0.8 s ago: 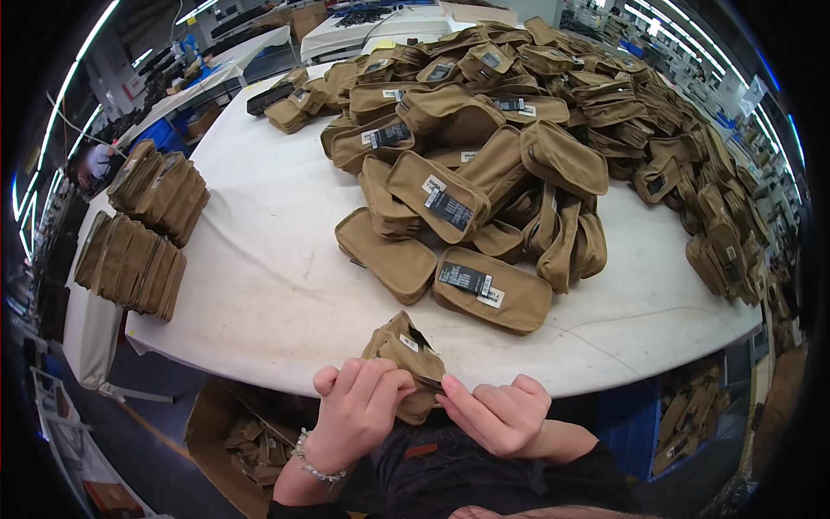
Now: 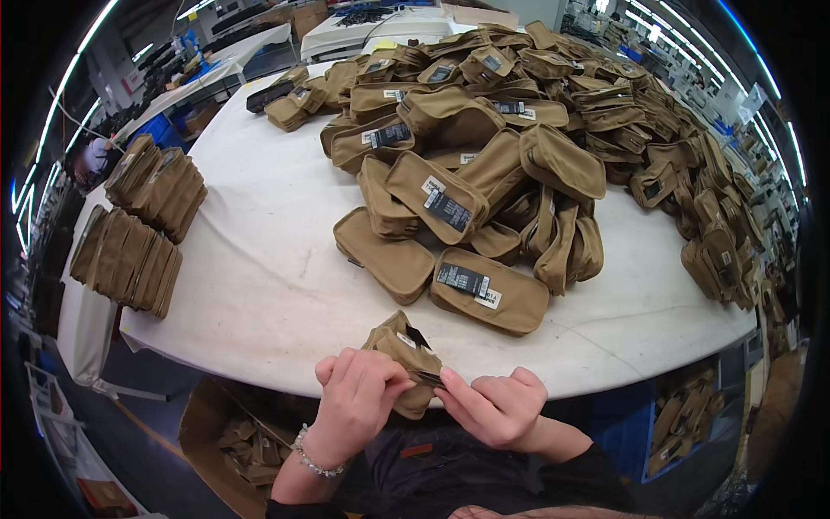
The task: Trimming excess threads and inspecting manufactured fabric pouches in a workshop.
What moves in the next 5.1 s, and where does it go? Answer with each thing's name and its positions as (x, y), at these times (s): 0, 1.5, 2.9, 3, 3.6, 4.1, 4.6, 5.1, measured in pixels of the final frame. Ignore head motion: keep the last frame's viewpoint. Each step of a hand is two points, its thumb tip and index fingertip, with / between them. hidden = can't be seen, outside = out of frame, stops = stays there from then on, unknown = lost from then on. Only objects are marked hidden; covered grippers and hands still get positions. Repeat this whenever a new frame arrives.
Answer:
tan fabric zipper pouch: (403, 357) (404, 355) (424, 359) (420, 357) (388, 313) (393, 323) (406, 344) (408, 342)
small metal thread snips: (432, 380) (428, 375) (487, 357) (484, 353) (459, 286) (446, 316) (453, 316) (463, 315)
left hand: (405, 381)/(399, 376) (405, 374)/(400, 371) (387, 479)/(353, 437) (400, 452)/(359, 411) (402, 350)/(332, 276) (377, 312)/(330, 255) (376, 305)/(361, 270) (382, 303)/(358, 271)
right hand: (448, 390)/(448, 371) (447, 382)/(441, 366) (460, 359)/(454, 357) (456, 353)/(452, 347) (444, 288)/(421, 295) (415, 324)/(420, 326) (427, 330)/(432, 337) (444, 321)/(431, 335)

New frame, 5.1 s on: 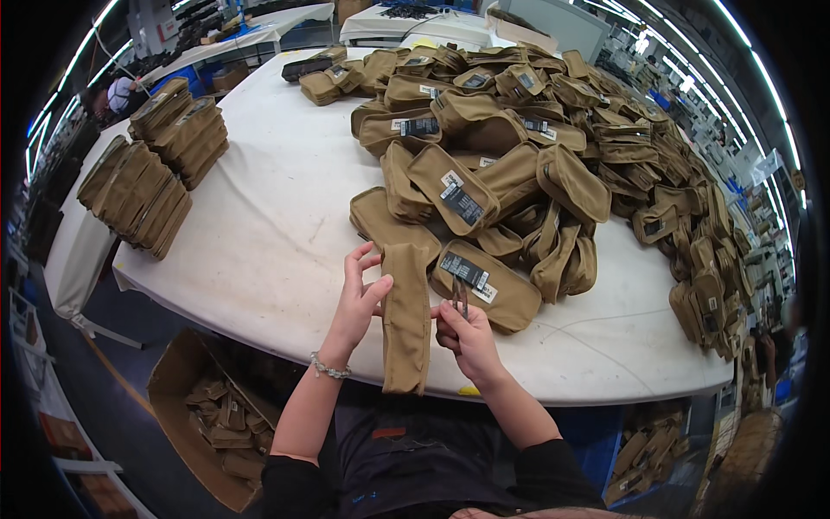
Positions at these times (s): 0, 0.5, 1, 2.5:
tan fabric zipper pouch: (405, 318) (405, 318) (416, 317) (422, 331)
left hand: (388, 276)/(368, 245) (394, 283)/(360, 245) (383, 297)/(387, 309) (385, 320)/(381, 338)
right hand: (442, 303)/(428, 315) (431, 320)/(430, 322) (447, 315)/(442, 315) (444, 323)/(435, 320)

